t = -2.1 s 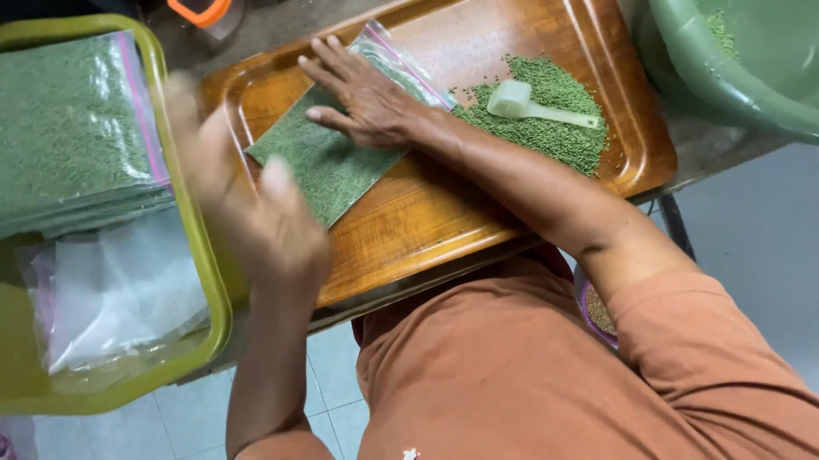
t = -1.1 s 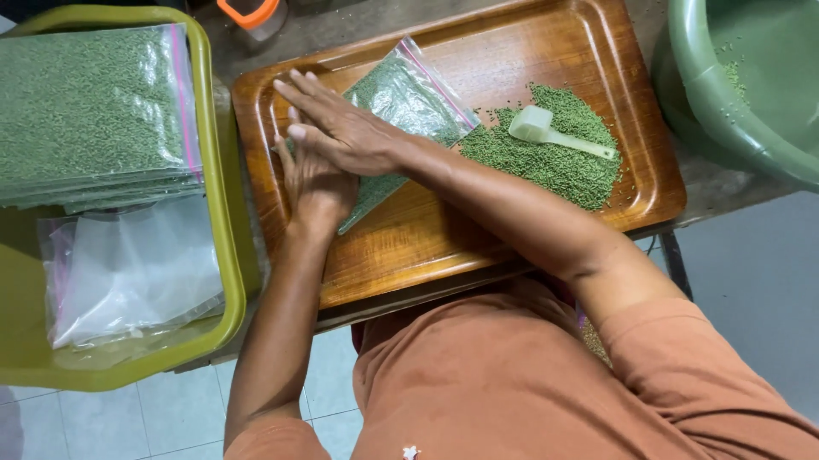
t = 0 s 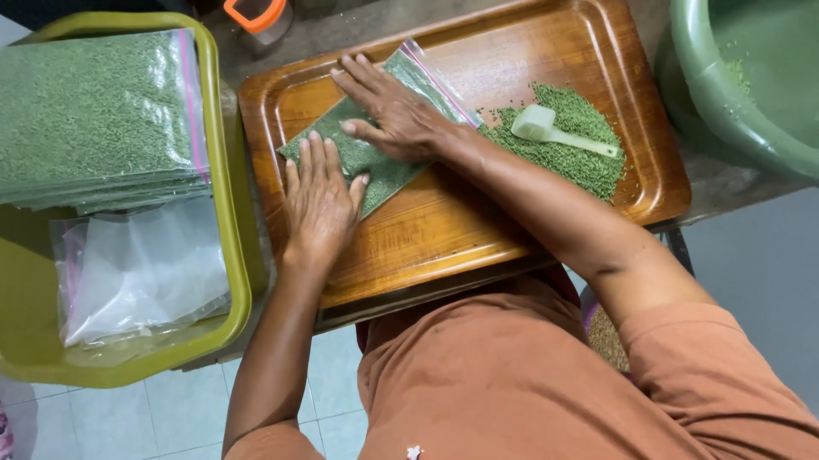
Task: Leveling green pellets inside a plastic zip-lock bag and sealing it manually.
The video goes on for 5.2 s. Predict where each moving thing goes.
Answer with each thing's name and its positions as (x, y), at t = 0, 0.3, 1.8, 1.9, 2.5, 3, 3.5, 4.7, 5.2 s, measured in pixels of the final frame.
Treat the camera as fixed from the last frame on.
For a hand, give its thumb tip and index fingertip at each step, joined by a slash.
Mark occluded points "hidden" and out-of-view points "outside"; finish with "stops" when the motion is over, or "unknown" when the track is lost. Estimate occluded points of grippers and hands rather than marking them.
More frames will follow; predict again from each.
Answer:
zip-lock bag of green pellets: (374, 134) (378, 131) (377, 132) (376, 133) (381, 134) (388, 130) (393, 130) (362, 87) (61, 98)
left hand: (365, 172)/(326, 135) (394, 148)/(376, 143) (320, 168)/(319, 178) (316, 169)/(319, 177) (322, 165)/(320, 185) (322, 164)/(325, 183) (319, 164)/(326, 186) (272, 124)/(281, 145) unknown
right hand: (342, 124)/(328, 65) (348, 110)/(334, 61) (431, 70)/(437, 87) (432, 71)/(439, 88) (439, 72)/(448, 87) (446, 78)/(457, 94) (460, 81)/(468, 96) (436, 6)/(451, 28) (170, 1)/(206, 33)

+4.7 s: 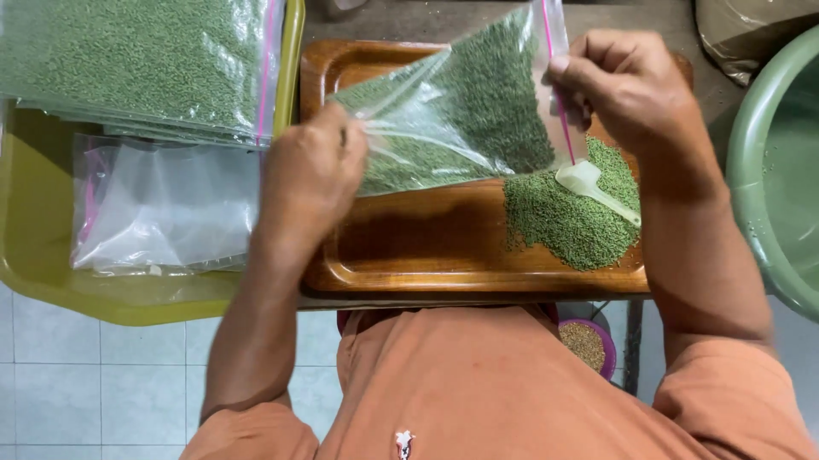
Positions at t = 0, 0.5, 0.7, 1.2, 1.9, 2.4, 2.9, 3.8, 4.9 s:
zip-lock bag of green pellets: (450, 112) (152, 39) (122, 21) (149, 40) (143, 33) (129, 39) (134, 49) (135, 35) (225, 53)
right hand: (546, 62)/(551, 86) outside/(319, 15) outside/(263, 19) (263, 24)/(269, 49) (299, 42)/(312, 65) (382, 142)/(382, 155) (406, 180)/(399, 184) (282, 38)/(289, 69) (339, 42)/(336, 53)

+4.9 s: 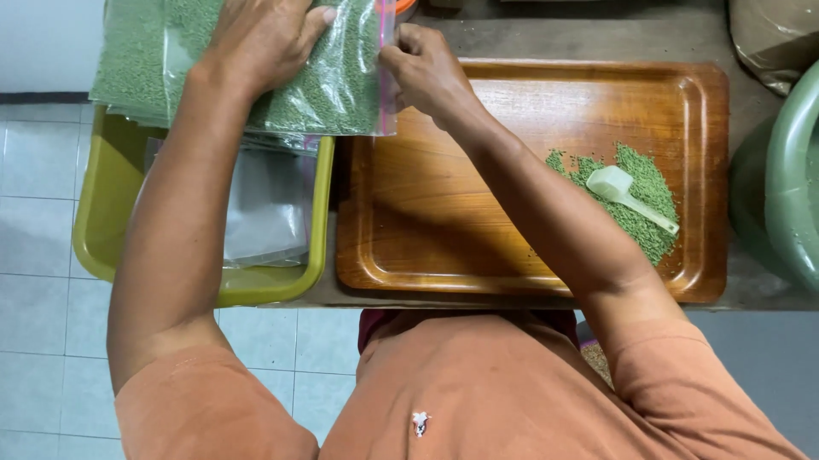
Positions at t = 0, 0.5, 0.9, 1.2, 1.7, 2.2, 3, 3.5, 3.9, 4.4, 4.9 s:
zip-lock bag of green pellets: (284, 64) (383, 89) (459, 122) (461, 128) (472, 161) stops
right hand: (384, 54)/(381, 64) (475, 89)/(471, 100) (523, 113)/(523, 125) (530, 110)/(528, 119) (502, 91)/(499, 94) (545, 111)/(545, 112) (546, 108)/(545, 112) (547, 107)/(546, 107) stops

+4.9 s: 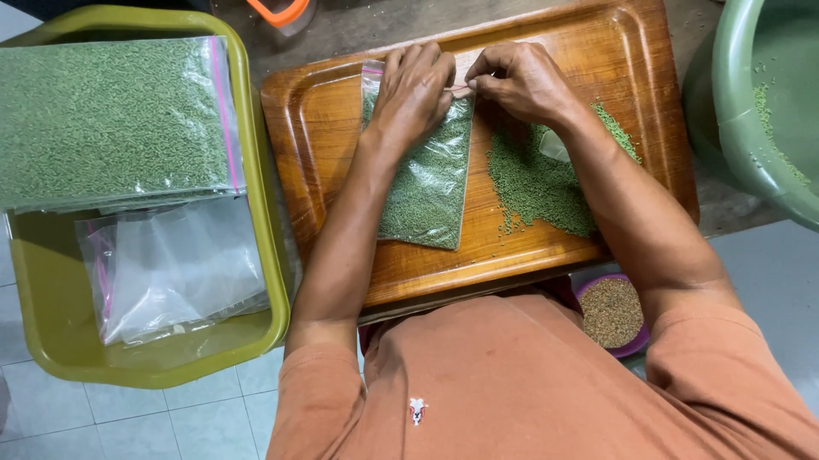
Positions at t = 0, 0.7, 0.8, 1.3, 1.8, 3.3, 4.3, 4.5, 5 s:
left hand: (439, 90)/(445, 85) (440, 77)/(448, 89) (443, 78)/(447, 92) (442, 82)/(447, 92) (444, 83)/(445, 90) (457, 99)/(461, 87) (459, 82)/(454, 93) stops
right hand: (473, 83)/(469, 83) (467, 86)/(471, 90) (468, 84)/(470, 91) (465, 86)/(471, 95) (459, 82)/(464, 88) (476, 87)/(474, 70) (475, 87)/(480, 49) stops

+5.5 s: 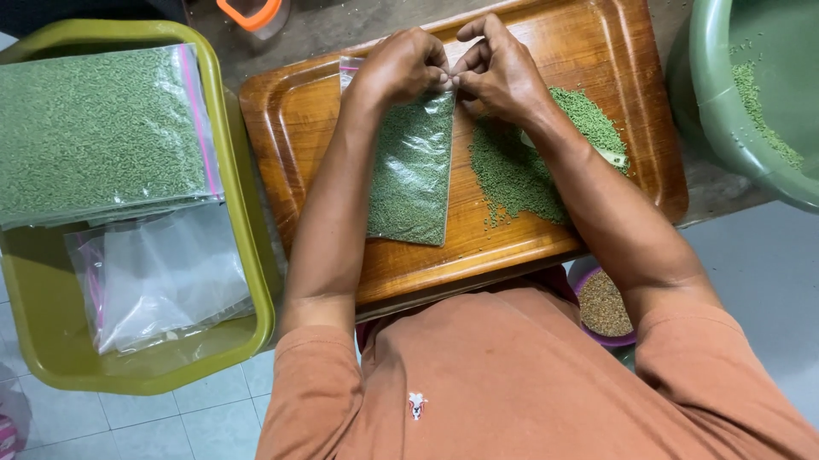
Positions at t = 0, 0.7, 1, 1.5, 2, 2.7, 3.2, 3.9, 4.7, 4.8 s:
left hand: (453, 86)/(448, 87) (450, 89)/(444, 90) (442, 85)/(441, 84) (429, 83)/(429, 83) (426, 82)/(428, 85) (422, 82)/(422, 85) (419, 81)/(420, 83) (411, 79)/(409, 84) (408, 81)/(408, 84) (404, 78)/(403, 85)
right hand: (456, 78)/(460, 41) (457, 83)/(454, 52) (464, 80)/(453, 56) (442, 78)/(443, 80) (435, 80)/(438, 84) (429, 80)/(436, 86) (433, 81)/(436, 84) (421, 80)/(427, 80) stops

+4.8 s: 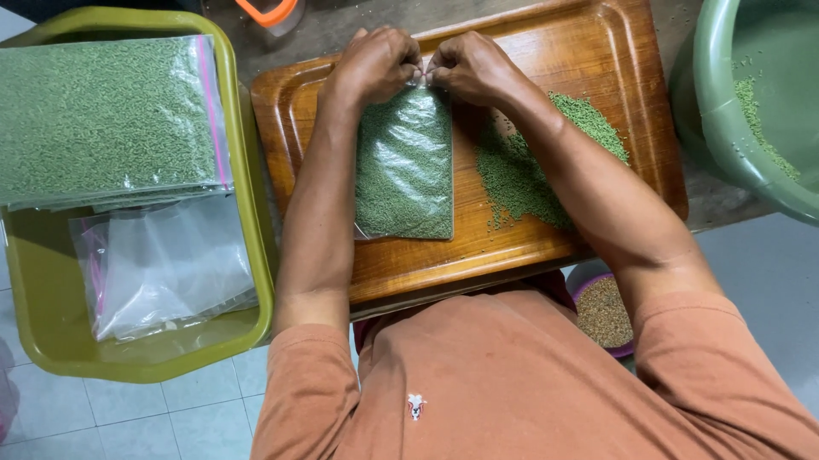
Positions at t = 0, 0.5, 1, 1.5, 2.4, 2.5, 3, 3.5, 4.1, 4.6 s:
left hand: (413, 75)/(412, 82) (405, 74)/(406, 80) (391, 75)/(395, 69) (369, 74)/(367, 69) (376, 85)/(373, 72) (378, 83)/(378, 63) (377, 78)/(377, 58) (345, 76)/(327, 54) (346, 82)/(326, 59) (366, 86)/(348, 48)
right hand: (427, 75)/(432, 83) (421, 70)/(423, 76) (416, 71)/(418, 78) (415, 70)/(415, 77) (411, 74)/(415, 77) (406, 74)/(411, 78) (403, 73)/(409, 74) (397, 75)/(404, 75) (394, 72)/(400, 73) (394, 79)/(401, 80)

